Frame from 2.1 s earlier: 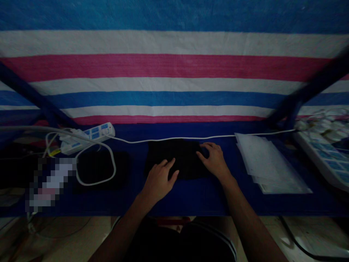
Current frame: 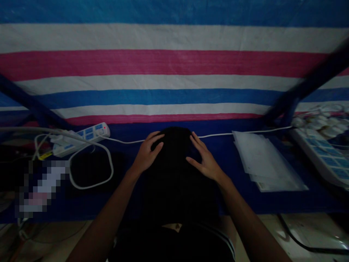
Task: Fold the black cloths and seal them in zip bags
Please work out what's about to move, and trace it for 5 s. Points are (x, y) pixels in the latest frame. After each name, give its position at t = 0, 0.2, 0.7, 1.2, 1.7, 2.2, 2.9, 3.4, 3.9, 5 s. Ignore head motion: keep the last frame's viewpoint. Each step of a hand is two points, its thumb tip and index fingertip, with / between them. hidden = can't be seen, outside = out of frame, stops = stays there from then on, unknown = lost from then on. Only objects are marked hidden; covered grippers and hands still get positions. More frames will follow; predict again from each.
left hand: (162, 142)/(165, 135) (163, 142)/(162, 130) (177, 188)/(177, 163) (181, 196)/(174, 162) (175, 212)/(175, 169) (167, 182)/(167, 160) (169, 195)/(167, 170) (169, 178)/(170, 159) (164, 179)/(164, 160) (155, 179)/(155, 160)
right hand: (186, 158)/(189, 135) (188, 155)/(193, 132) (186, 156)/(190, 140) (175, 175)/(179, 155) (178, 185)/(189, 157) (184, 172)/(189, 153) (180, 191)/(189, 165) (173, 172)/(180, 152) (185, 172)/(192, 152) (198, 167)/(200, 154)

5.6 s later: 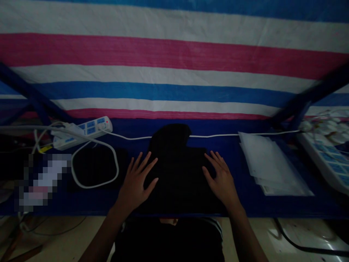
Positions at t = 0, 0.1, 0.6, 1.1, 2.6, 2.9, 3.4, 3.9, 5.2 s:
black cloth: (176, 173) (176, 174) (176, 173) (177, 174) (177, 180) (176, 173) (177, 164) (176, 156) (179, 157)
left hand: (155, 176)/(158, 159) (153, 176)/(158, 160) (150, 185)/(158, 178) (148, 214)/(160, 197) (140, 205)/(149, 202) (149, 166)/(150, 165) (154, 145)/(153, 148) (154, 140)/(154, 140) (152, 139)/(154, 136)
right hand: (203, 166)/(205, 155) (203, 166)/(205, 155) (206, 168)/(205, 157) (207, 178)/(201, 172) (214, 206)/(208, 204) (203, 173)/(201, 173) (198, 152)/(201, 156) (194, 141)/(196, 142) (197, 138)/(199, 140)

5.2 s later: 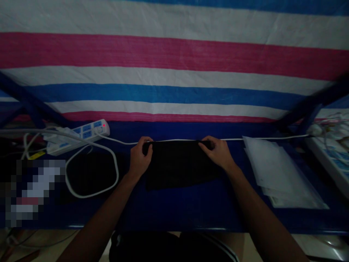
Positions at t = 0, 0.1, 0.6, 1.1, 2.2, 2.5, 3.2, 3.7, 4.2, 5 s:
left hand: (151, 144)/(153, 141) (151, 144)/(154, 141) (149, 146)/(147, 140) (150, 181)/(148, 184) (140, 170)/(140, 174) (168, 172)/(172, 161) (183, 174)/(177, 150) (168, 167)/(168, 151) (165, 170)/(162, 151) (173, 164)/(175, 149)
right hand: (199, 143)/(201, 144) (199, 143)/(200, 143) (198, 145)/(200, 138) (187, 171)/(192, 164) (186, 181)/(190, 171) (194, 157)/(192, 157) (180, 159)/(177, 146) (176, 161)/(176, 144) (179, 163)/(187, 142) (178, 165)/(178, 146)

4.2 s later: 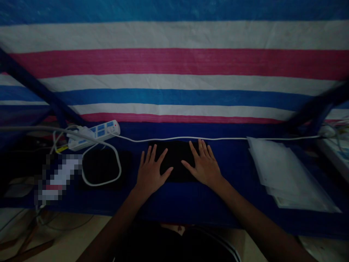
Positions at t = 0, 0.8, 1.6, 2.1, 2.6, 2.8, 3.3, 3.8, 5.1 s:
black cloth: (178, 162) (179, 162) (181, 163) (178, 167) (185, 183) (185, 189) (183, 175) (183, 172) (179, 164)
left hand: (170, 167)/(167, 149) (177, 162)/(180, 148) (174, 166)/(175, 149) (201, 199)/(204, 176) (185, 226)/(190, 218) (173, 222)/(183, 223) (172, 179)/(171, 178) (171, 163)/(168, 165) (161, 162)/(158, 160)
right hand: (182, 161)/(190, 141) (182, 162)/(182, 145) (201, 147)/(199, 139) (209, 142)/(205, 142) (207, 144)/(202, 145) (205, 145)/(201, 147) (196, 161)/(193, 158) (199, 182)/(188, 166) (194, 160)/(197, 163)

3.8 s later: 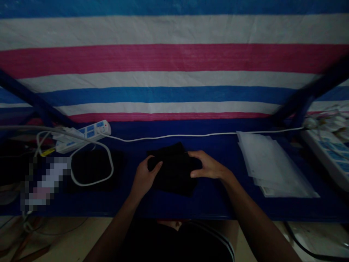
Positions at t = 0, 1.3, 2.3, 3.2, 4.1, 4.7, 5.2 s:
black cloth: (173, 169) (170, 162) (171, 162) (170, 160) (172, 158) (174, 157) (170, 157)
left hand: (162, 161)/(160, 163) (152, 161)/(149, 159) (152, 162)/(155, 154) (153, 161)/(154, 152) (164, 167)/(167, 152) (168, 163)/(170, 149) (168, 164)/(170, 149)
right hand: (187, 178)/(178, 162) (185, 156)/(188, 159) (185, 156)/(180, 152) (180, 157)/(179, 147) (182, 157)/(182, 146) (183, 155)/(186, 144) (170, 157)/(171, 143)

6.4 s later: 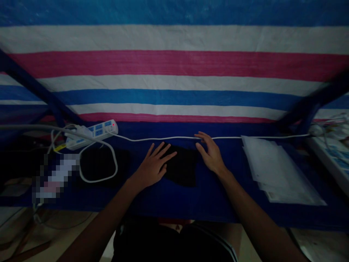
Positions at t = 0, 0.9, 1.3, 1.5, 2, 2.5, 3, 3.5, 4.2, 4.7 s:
black cloth: (179, 165) (182, 190) (181, 184) (181, 178) (177, 171) stops
left hand: (163, 164)/(178, 153) (165, 218)/(179, 215) (165, 190)/(168, 186) (167, 181)/(168, 180) (165, 172)/(164, 170) (164, 169)/(163, 165) (163, 168)/(162, 166) (164, 166)/(162, 167) (160, 164)/(159, 166) (159, 164)/(159, 165)
right hand: (196, 143)/(193, 135) (196, 144)/(194, 140) (191, 151)/(188, 150) (190, 160)/(184, 157) (193, 188)/(179, 165) (185, 175)/(182, 165) (186, 168)/(183, 169) (183, 169)/(183, 171) (183, 159)/(184, 161) (182, 159)/(185, 158)

